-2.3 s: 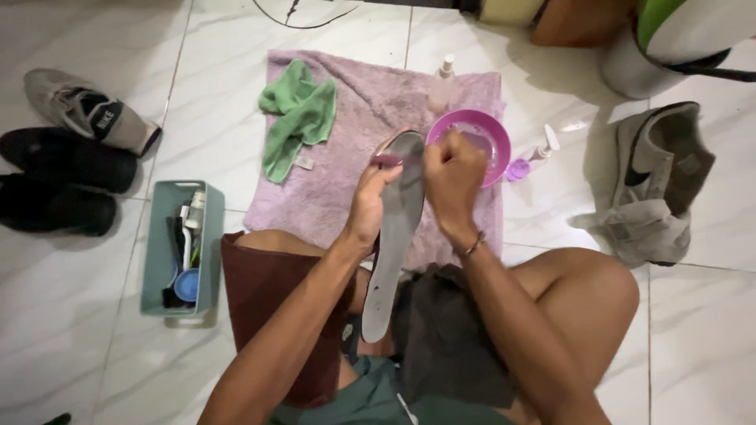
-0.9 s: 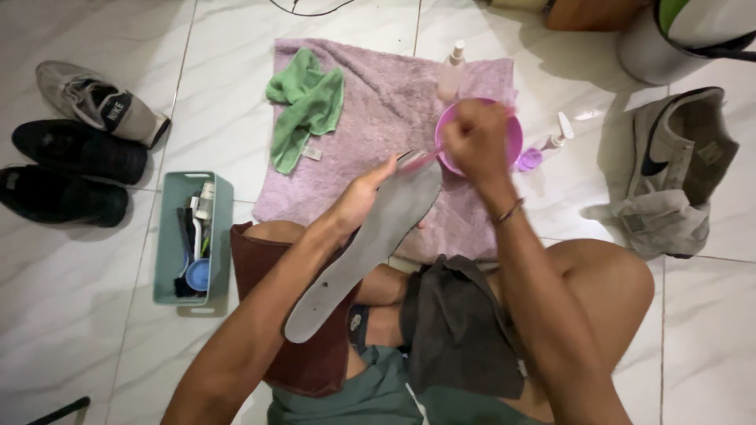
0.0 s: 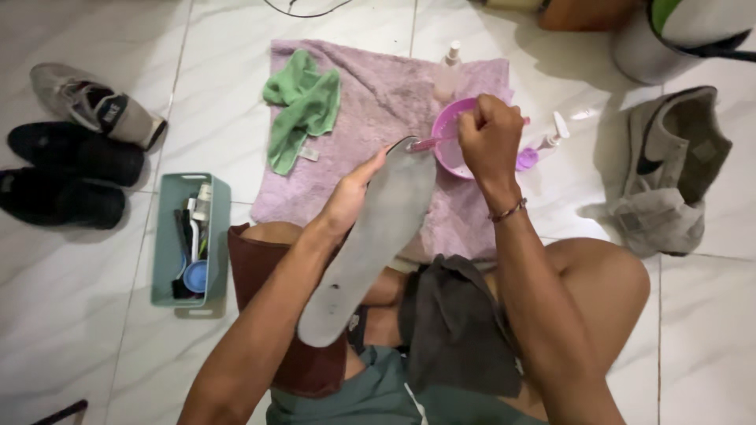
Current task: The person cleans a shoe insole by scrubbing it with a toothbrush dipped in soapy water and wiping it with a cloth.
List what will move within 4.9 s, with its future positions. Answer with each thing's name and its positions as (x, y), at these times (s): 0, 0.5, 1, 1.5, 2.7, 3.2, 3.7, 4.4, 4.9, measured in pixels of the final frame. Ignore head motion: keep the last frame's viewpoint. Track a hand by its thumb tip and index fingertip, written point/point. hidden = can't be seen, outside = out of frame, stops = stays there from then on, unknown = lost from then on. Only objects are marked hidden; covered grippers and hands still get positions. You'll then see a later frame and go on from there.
pink toothbrush: (458, 135) (453, 131) (439, 140) (444, 143) (449, 143) (451, 138) (451, 138) (463, 131) (462, 131)
left hand: (378, 152)/(410, 150) (368, 141)/(418, 155) (364, 136)/(406, 126) (376, 140)/(423, 167) (375, 150)/(418, 175) (374, 152)/(409, 153) (382, 150)/(417, 155) (385, 145)/(421, 168) (381, 145)/(417, 145)
right hand: (468, 110)/(480, 127) (469, 116)/(471, 135) (453, 123)/(456, 138) (451, 123)/(457, 138) (457, 120)/(463, 136) (461, 115)/(467, 131) (455, 114)/(461, 128) (474, 109)/(480, 126) (474, 110)/(482, 125)

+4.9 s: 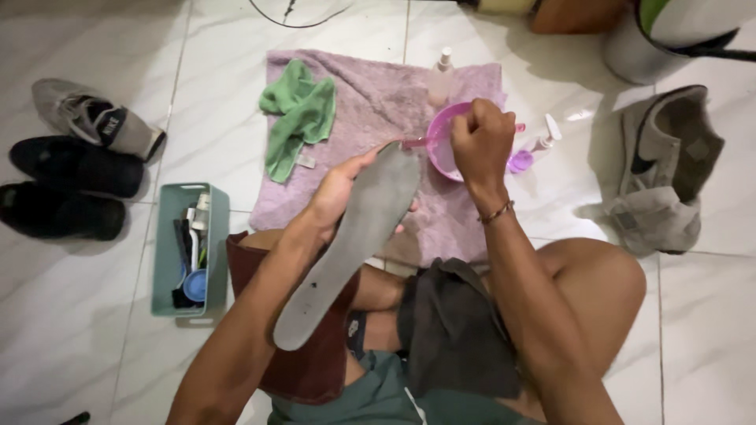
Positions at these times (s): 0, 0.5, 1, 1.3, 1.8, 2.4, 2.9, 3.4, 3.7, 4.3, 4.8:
gray shoe insole: (352, 242) (354, 242) (355, 242) (358, 235) (354, 239) (355, 238) (344, 231) (348, 221) stops
pink toothbrush: (452, 137) (448, 144) (443, 145) (423, 164) (429, 159) (439, 140) (450, 140) (431, 154) (442, 147) (469, 178) (464, 206)
left hand: (371, 152)/(407, 151) (362, 155)/(392, 149) (363, 149)/(398, 153) (364, 140)/(400, 155) (370, 146)/(409, 154) (361, 145)/(400, 150) (350, 138)/(391, 147) (354, 134)/(388, 153) (353, 138)/(385, 163) (341, 134)/(375, 151) (341, 128)/(384, 156)
right hand: (464, 116)/(471, 130) (456, 121)/(460, 138) (451, 124)/(458, 143) (433, 140)/(438, 153) (437, 133)/(446, 150) (449, 125)/(449, 141) (461, 122)/(463, 138) (435, 140)/(441, 158) (444, 136)/(448, 150) (472, 172)/(477, 172) (474, 211)/(478, 209)

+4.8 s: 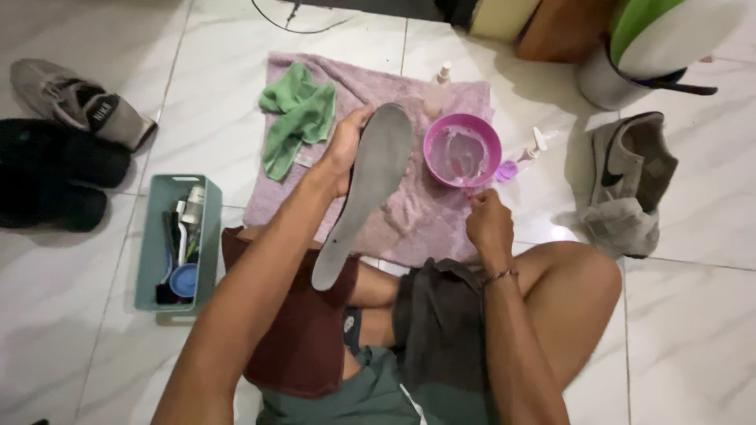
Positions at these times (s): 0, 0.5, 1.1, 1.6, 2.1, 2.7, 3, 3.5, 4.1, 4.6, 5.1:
gray shoe insole: (366, 194) (370, 196) (370, 199) (371, 197) (370, 198) (366, 199) (368, 206) (408, 179) (410, 179) (409, 175) (405, 173)
pink toothbrush: (469, 192) (431, 190) (452, 170) (463, 163) (460, 157) (431, 165) (446, 147) (455, 112) (425, 120) (422, 124) (424, 118)
left hand: (369, 108)/(405, 136) (395, 111)/(403, 120) (398, 117)/(401, 127) (397, 115)/(395, 126) (399, 115)/(398, 128) (396, 119)/(412, 151) (393, 118)/(408, 131) (357, 114)/(414, 103) (371, 130)/(413, 111) (371, 131)/(404, 104) (375, 133)/(397, 101)
right hand: (478, 197)/(481, 196) (454, 152)/(459, 162) (468, 148)/(470, 165) (470, 147)/(474, 165) (464, 143)/(463, 159) (456, 133)/(460, 150) (459, 114)/(464, 129) (466, 95)/(474, 115) (448, 91)/(451, 111) (447, 96)/(447, 115) (450, 101)/(450, 121)

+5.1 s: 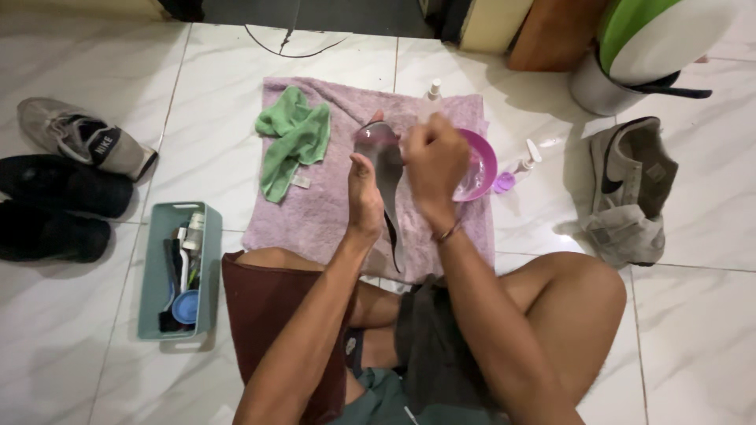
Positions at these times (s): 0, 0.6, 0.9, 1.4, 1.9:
left hand: (356, 158)/(378, 124) (373, 153)/(386, 171) (353, 154)/(366, 180) (349, 158)/(366, 176) (346, 159)/(362, 180)

